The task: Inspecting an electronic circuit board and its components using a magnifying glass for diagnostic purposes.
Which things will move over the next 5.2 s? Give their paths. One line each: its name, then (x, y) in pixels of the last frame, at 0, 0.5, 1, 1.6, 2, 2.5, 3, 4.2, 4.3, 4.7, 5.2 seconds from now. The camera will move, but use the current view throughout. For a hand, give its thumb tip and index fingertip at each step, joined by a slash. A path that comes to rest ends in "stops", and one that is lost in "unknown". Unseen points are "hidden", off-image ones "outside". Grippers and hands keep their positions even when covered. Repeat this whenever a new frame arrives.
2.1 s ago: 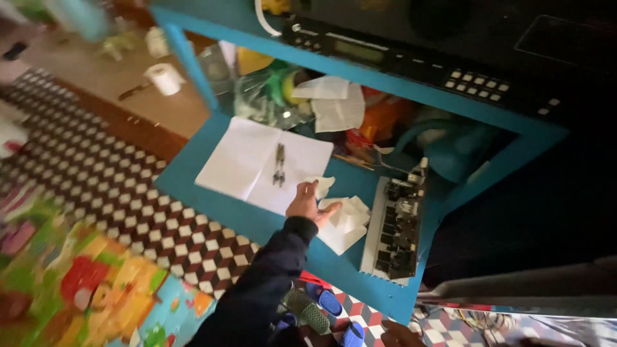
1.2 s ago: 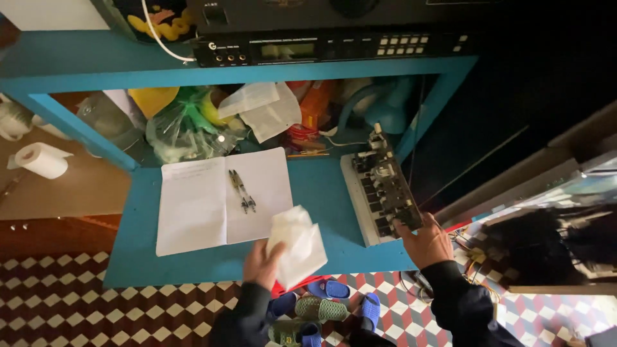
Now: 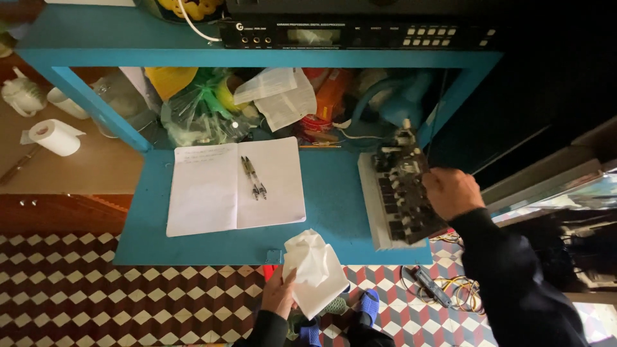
circuit board with aluminium heatsink: (401, 193) (451, 290) outside outside outside outside outside outside outside outside outside
crumpled white tissue: (314, 272) (373, 283) (481, 295) outside outside outside outside outside outside outside outside
left hand: (297, 270)/(300, 267) (374, 285)/(369, 287) (422, 320)/(413, 340) outside outside outside outside unknown
right hand: (432, 178)/(437, 194) (510, 306)/(494, 311) unknown

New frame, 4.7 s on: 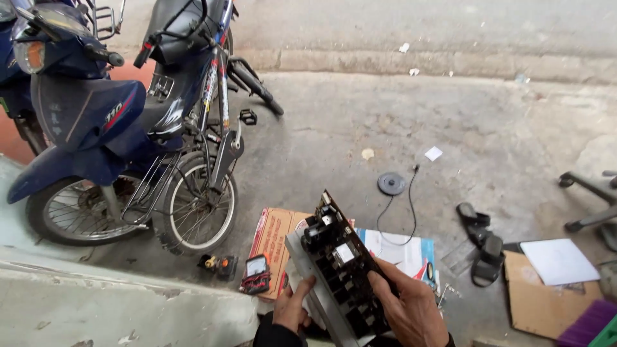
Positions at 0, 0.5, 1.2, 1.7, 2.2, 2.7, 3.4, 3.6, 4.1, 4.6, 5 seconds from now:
circuit board with aluminium heatsink: (337, 272) (323, 260) (278, 246) (275, 268) (272, 287) (282, 282) (317, 307) (317, 321) (321, 302) (322, 297) (323, 297)
crumpled white tissue: (294, 277) (302, 286) (283, 271) (280, 293) (273, 310) (276, 307) (292, 300) (296, 303) (301, 281) (304, 277) (292, 270)
clear plastic box of electronic parts: (338, 264) (338, 264) (338, 264) (333, 285) (333, 286) (336, 262) (337, 243) stops
left hand: (313, 276)/(295, 285) (310, 269)/(306, 274) (277, 259)/(278, 264) (271, 280)/(274, 281) (267, 298)/(266, 298) (274, 296)/(273, 293) (305, 308)/(297, 308) (306, 314)/(298, 314) (310, 292)/(304, 292) (314, 284)/(305, 285) (290, 268)/(286, 273)
right hand: (373, 279)/(370, 257) (345, 256)/(345, 241) (352, 303)/(356, 304) (346, 316)/(351, 316) (327, 317)/(324, 316) (331, 290)/(332, 288) (339, 313)/(338, 305) (335, 331)/(341, 322) (334, 314)/(340, 308) (360, 335)/(362, 324) (417, 344)/(415, 340)

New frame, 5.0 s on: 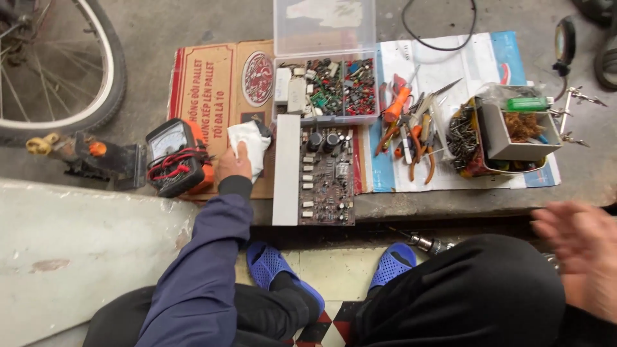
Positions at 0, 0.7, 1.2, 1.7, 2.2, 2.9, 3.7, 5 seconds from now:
circuit board with aluminium heatsink: (314, 173) (314, 173) (314, 173) (314, 173) (320, 176) (321, 186) (335, 250) (338, 240)
crumpled white tissue: (249, 147) (241, 169) stops
small electronic component: hidden (244, 154) (353, 218) (344, 215) (382, 194) (419, 177) (428, 207) (409, 204)
left hand: (242, 143)/(241, 158) (255, 141)/(258, 133) (348, 204)/(351, 170) (341, 231)/(327, 179) (310, 173)/(272, 161) (298, 184)/(286, 174) (307, 249)/(306, 230) (312, 245)/(302, 235)
right hand: (571, 213)/(557, 205) (408, 204)/(395, 197) (352, 230)/(353, 207) (342, 223)/(345, 209) (379, 199)/(383, 183) (432, 178)/(425, 168) (446, 208)/(432, 203) (421, 207)/(418, 208)

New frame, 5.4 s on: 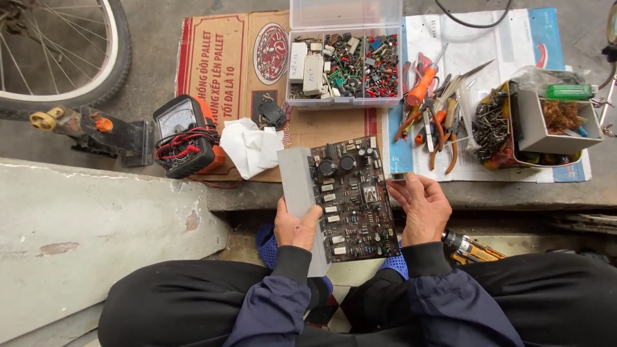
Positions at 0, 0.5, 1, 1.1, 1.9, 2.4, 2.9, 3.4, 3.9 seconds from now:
circuit board with aluminium heatsink: (339, 204) (335, 190) (333, 187) (333, 186) (335, 179) (334, 177) (329, 176) (331, 177) (335, 174)
small electronic component: (398, 177) (388, 164) (382, 156) (381, 154) (382, 150) (384, 152) (386, 155) (374, 150) (372, 150)
left hand: (320, 210)/(296, 196) (322, 198)/(293, 187) (325, 194)/(293, 186) (326, 193)/(293, 186) (323, 187)/(296, 183) (325, 181)/(296, 180) (329, 184)/(297, 178) stops
right hand: (409, 175)/(408, 179) (396, 162)/(398, 165) (390, 153)/(391, 157) (389, 152)/(391, 155) (393, 150)/(392, 152) (396, 150)/(393, 152) (396, 151)/(396, 153) (384, 146)/(384, 149) (381, 149)/(381, 151)

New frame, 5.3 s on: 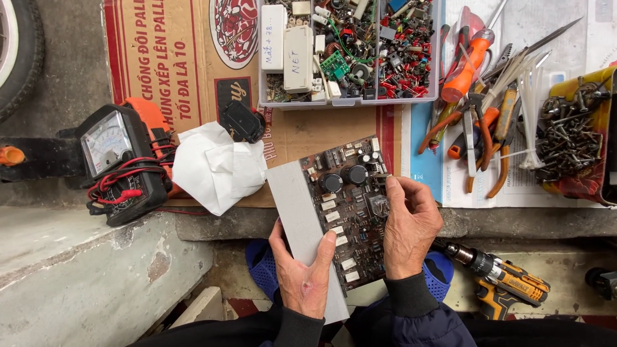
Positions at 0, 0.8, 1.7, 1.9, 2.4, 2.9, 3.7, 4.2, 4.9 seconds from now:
small electronic component: (381, 178) (377, 178) (377, 179) (377, 179) (404, 178) (445, 274) (390, 305) stops
left hand: (331, 236)/(284, 220) (329, 236)/(285, 219) (330, 237)/(284, 218) (330, 237)/(285, 217) (329, 239)/(284, 218) (399, 331)/(367, 282) (395, 322)/(384, 294) (396, 318)/(387, 299) (393, 317)/(386, 300)
right hand: (392, 181)/(391, 183) (388, 179)/(388, 181) (388, 180)/(388, 181) (389, 180)/(388, 182) (420, 178)/(420, 180) (471, 279)/(461, 272) (409, 302)/(404, 294) (407, 295)/(402, 288) (407, 301)/(403, 292)

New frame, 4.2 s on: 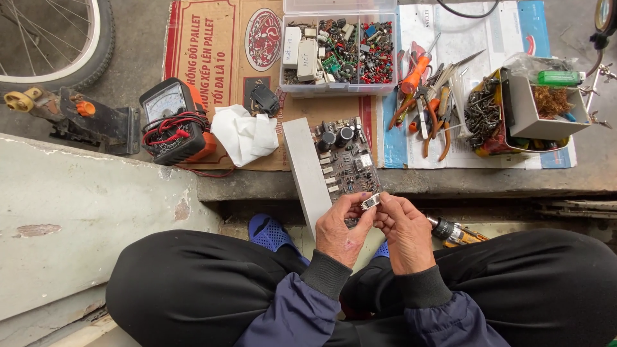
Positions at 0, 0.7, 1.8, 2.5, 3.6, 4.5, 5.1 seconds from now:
small electronic component: (371, 201) (370, 201) (370, 203) (360, 193) (336, 171) (322, 145) hidden
left hand: (375, 209)/(369, 194) (373, 209)/(368, 196) (370, 211)/(368, 192) (360, 198)/(357, 178) (341, 175)/(329, 169) (319, 155)/(311, 148) (260, 178)/(265, 178)
right hand: (383, 196)/(380, 198) (382, 196)/(380, 197) (382, 198)/(382, 197) (380, 199)/(380, 190) (387, 186)/(388, 189) (378, 179)/(382, 190) (374, 175)/(370, 176)

